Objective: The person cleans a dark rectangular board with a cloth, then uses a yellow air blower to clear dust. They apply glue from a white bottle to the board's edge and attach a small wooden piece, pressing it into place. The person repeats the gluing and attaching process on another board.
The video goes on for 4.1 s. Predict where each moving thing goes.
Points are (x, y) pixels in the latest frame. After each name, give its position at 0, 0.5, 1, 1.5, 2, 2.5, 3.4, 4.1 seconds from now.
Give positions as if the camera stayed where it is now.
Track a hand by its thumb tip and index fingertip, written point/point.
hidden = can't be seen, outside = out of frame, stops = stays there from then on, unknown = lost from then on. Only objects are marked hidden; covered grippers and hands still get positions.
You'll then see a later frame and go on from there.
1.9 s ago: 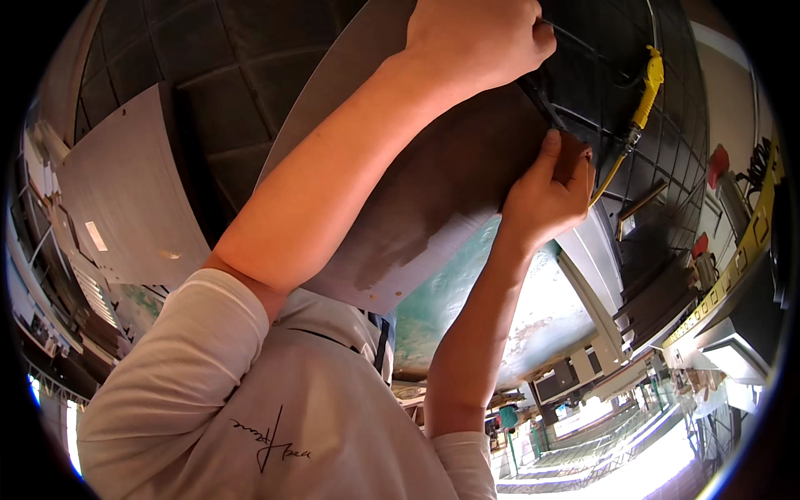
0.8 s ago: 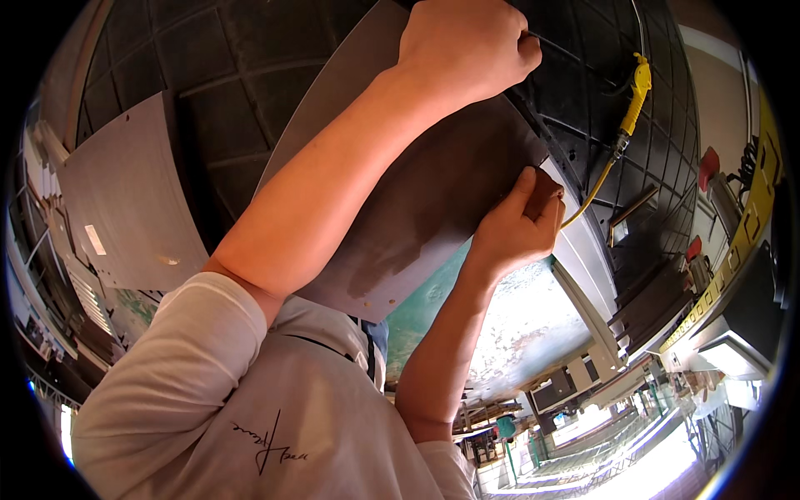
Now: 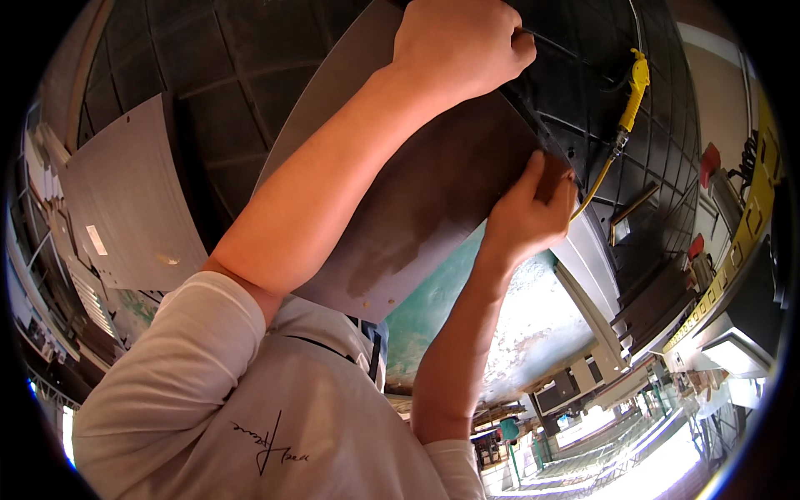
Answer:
brown cloth: (552, 177) (526, 189) (555, 158) (434, 309) (466, 396) (508, 478) (515, 479) (544, 458)
left hand: (527, 35)/(498, 37) (531, 42)/(501, 44) (526, 37)/(496, 40) (524, 33)/(496, 32) (527, 17)/(497, 5) (508, 491)/(558, 457) outside/(560, 484) (570, 488)/(573, 482)
right hand: (541, 152)/(555, 166) (510, 160)/(524, 176) (537, 136)/(546, 153) (425, 288)/(438, 295) (531, 419)/(537, 386) (537, 494)/(549, 467) (501, 488)/(548, 437) (539, 451)/(561, 409)

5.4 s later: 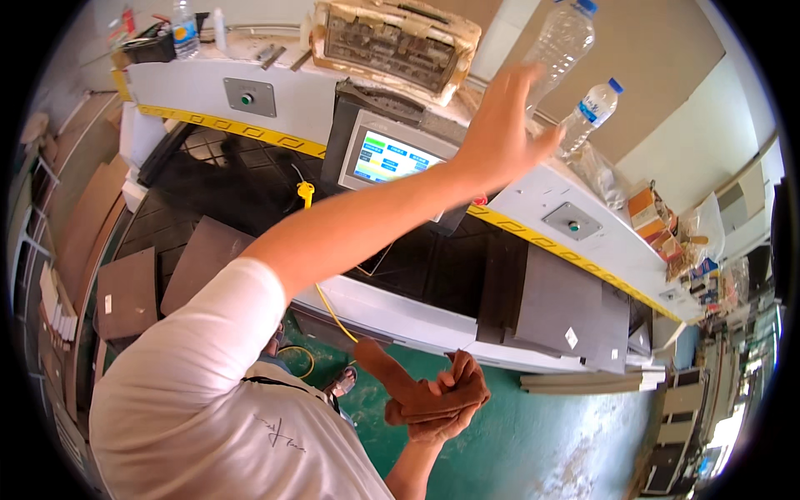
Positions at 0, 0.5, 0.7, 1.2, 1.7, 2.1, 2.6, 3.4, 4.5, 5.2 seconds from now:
brown cloth: (431, 391) (464, 441) (497, 426) (271, 365) (232, 371) (274, 417) (284, 436) (287, 429) (292, 417) (288, 414)
clear plastic bottle with blue cap and handle: (556, 52) (628, 187) (544, 306) (177, 251) (129, 304) (204, 428) (232, 463) (239, 472) (247, 460) (236, 438)
left hand: (562, 136)/(538, 66) (574, 171)/(614, 133) (486, 244)/(554, 238) (157, 195)/(179, 175) (96, 247)/(125, 238) (157, 379)/(206, 380) (177, 418)/(238, 424) (192, 424)/(221, 422) (210, 416)/(235, 399) (194, 395)/(219, 361)
right hand: (480, 401)/(458, 369) (511, 444)/(508, 415) (543, 425)/(542, 390) (281, 360)/(292, 331) (235, 354)/(249, 330) (283, 414)/(283, 386) (298, 437)/(298, 404) (309, 432)/(308, 401) (319, 416)/(313, 386) (317, 412)/(306, 384)

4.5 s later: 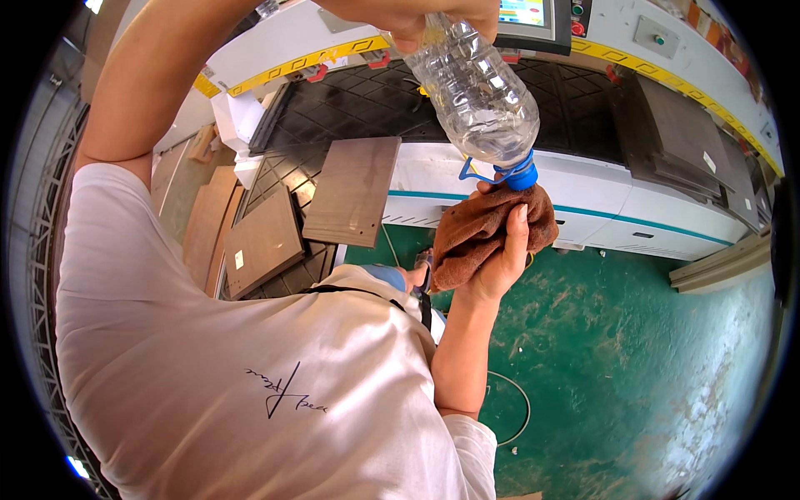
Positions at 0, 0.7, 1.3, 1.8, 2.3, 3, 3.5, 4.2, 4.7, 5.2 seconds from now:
brown cloth: (490, 231) (485, 227) (503, 230) (582, 238) (535, 320) (480, 217) (405, 198) (401, 130) (407, 129) (390, 149)
clear plastic bottle with blue cap and handle: (475, 90) (458, 87) (474, 93) outside outside hidden hidden hidden hidden hidden
left hand: (424, 34)/(451, 28) (401, 34)/(425, 29) (402, 68)/(466, 42) outside outside (357, 99)/(362, 100) (339, 128)/(340, 127) (346, 121)/(348, 121) stops
right hand: (525, 209)/(508, 182) (521, 204)/(501, 178) (552, 214)/(528, 180) (643, 237)/(629, 211) (602, 337)/(595, 318) (503, 216)/(488, 222) (396, 199)/(401, 203) (387, 138)/(403, 129) (396, 143)/(411, 122) (381, 157)/(389, 142)

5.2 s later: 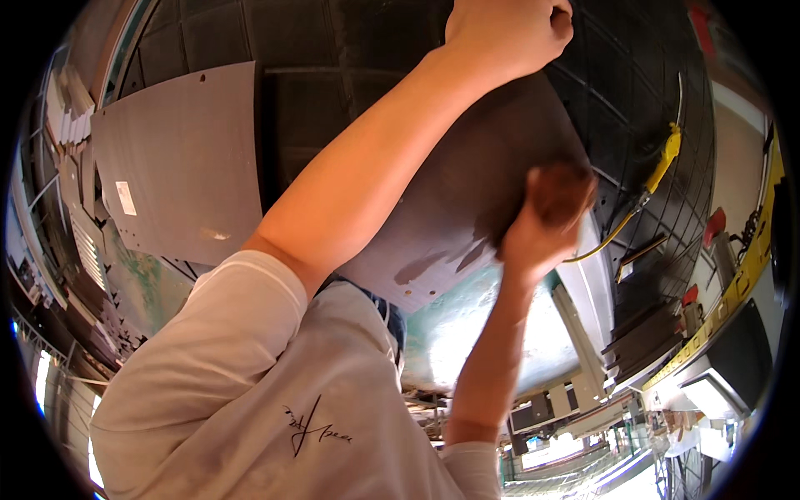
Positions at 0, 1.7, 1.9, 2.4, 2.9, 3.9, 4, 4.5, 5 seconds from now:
brown cloth: (559, 194) (539, 238) (567, 224) (568, 230) (590, 205) (510, 261) (545, 224) (469, 282) (538, 209)
right hand: (534, 170)/(570, 165) (511, 217)/(536, 221) (541, 197)/(582, 208) (545, 195)/(568, 207) (562, 180)/(593, 186) (494, 229)/(529, 228) (520, 204)/(557, 198) (461, 255)/(472, 259) (517, 199)/(527, 194)

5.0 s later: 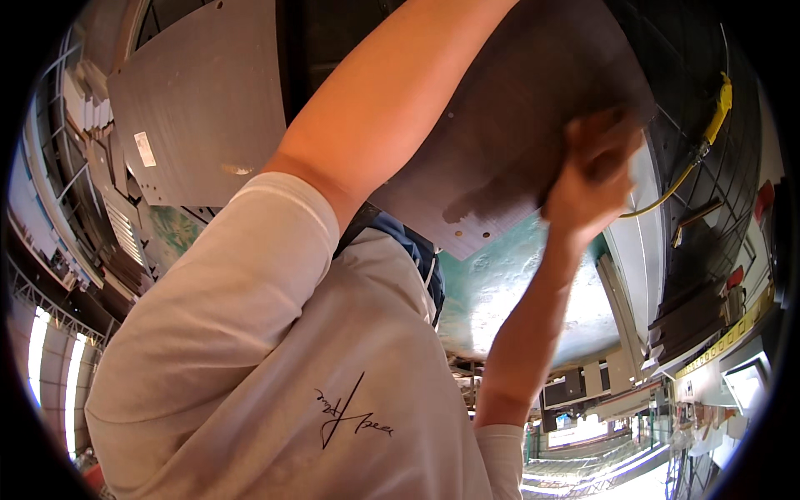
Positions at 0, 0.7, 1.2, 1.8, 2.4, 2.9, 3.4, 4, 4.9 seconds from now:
brown cloth: (602, 145) (505, 296) (495, 366) outside (739, 389) (736, 400) (728, 425) hidden hidden
yellow air blow gun: (720, 109) (720, 109) (720, 109) (720, 109) (720, 109) (720, 109) (720, 109) (711, 110) (559, 361)
left hand: outside outside outside outside (539, 166)/(527, 96) (526, 164)/(538, 100) (529, 175)/(536, 112) (487, 117)/(482, 53) (524, 71)/(536, 25)
right hand: (580, 132)/(590, 128) (533, 295)/(546, 281) (516, 370)/(515, 360) outside unknown

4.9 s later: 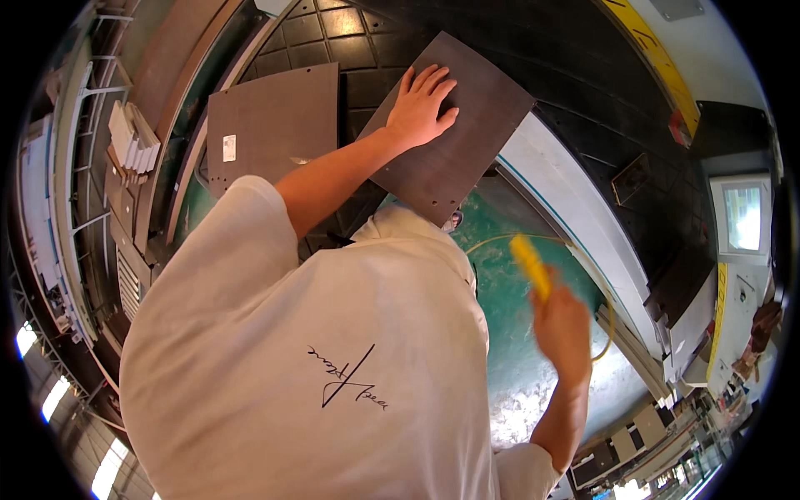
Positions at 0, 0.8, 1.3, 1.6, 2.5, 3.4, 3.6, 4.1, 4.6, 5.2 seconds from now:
dark rectangular board: (446, 127) (449, 120) (432, 79) (458, 75) (514, 74) (466, 96) (462, 83) stops
yellow air blow gun: (530, 265) (569, 265) (514, 252) (543, 253) (551, 260) (491, 288) (498, 284) (459, 266) (482, 239) (481, 235)
left hand: (454, 108)/(453, 82) (470, 171)/(484, 115) (404, 64)/(425, 33) (425, 52)/(453, 30) (535, 86)/(555, 71) (455, 158)/(501, 151) (461, 159)/(495, 136) (475, 163)/(487, 129) (457, 171)/(489, 132) (452, 169)/(486, 134)
right hand: (530, 295)/(538, 269) (552, 279)/(555, 269) (516, 263)/(514, 252) (547, 260)/(544, 248) (542, 271)/(545, 262) (482, 300)/(481, 292) (473, 296)/(474, 284) (447, 278)/(450, 268) (472, 247)/(476, 248) (477, 241)/(478, 245)

